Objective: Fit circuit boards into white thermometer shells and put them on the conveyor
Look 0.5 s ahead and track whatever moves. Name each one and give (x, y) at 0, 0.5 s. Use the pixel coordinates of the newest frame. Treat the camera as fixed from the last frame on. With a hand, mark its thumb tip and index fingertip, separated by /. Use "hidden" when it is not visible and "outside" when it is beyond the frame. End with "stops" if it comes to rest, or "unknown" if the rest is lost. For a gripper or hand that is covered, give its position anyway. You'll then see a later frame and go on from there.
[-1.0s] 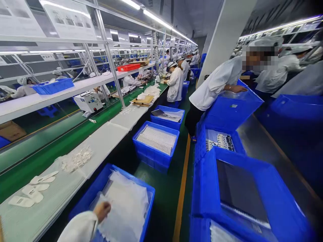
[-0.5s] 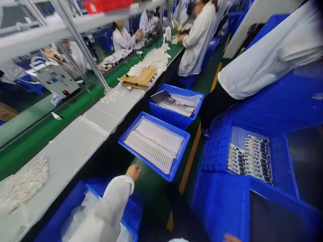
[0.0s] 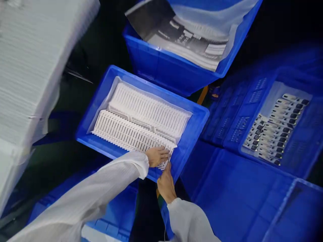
left hand: (161, 163)/(170, 163) (157, 156)/(166, 158)
right hand: (161, 177)/(166, 159) (159, 170)/(166, 162)

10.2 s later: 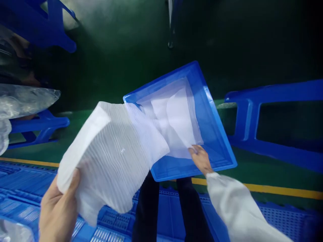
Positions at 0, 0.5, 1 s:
white foam sheet: (111, 156) (201, 182) (169, 152)
left hand: (80, 170)/(78, 167) outside (182, 187)/(194, 167)
right hand: (191, 149)/(189, 148) outside/(242, 209) (197, 165)/(200, 152)

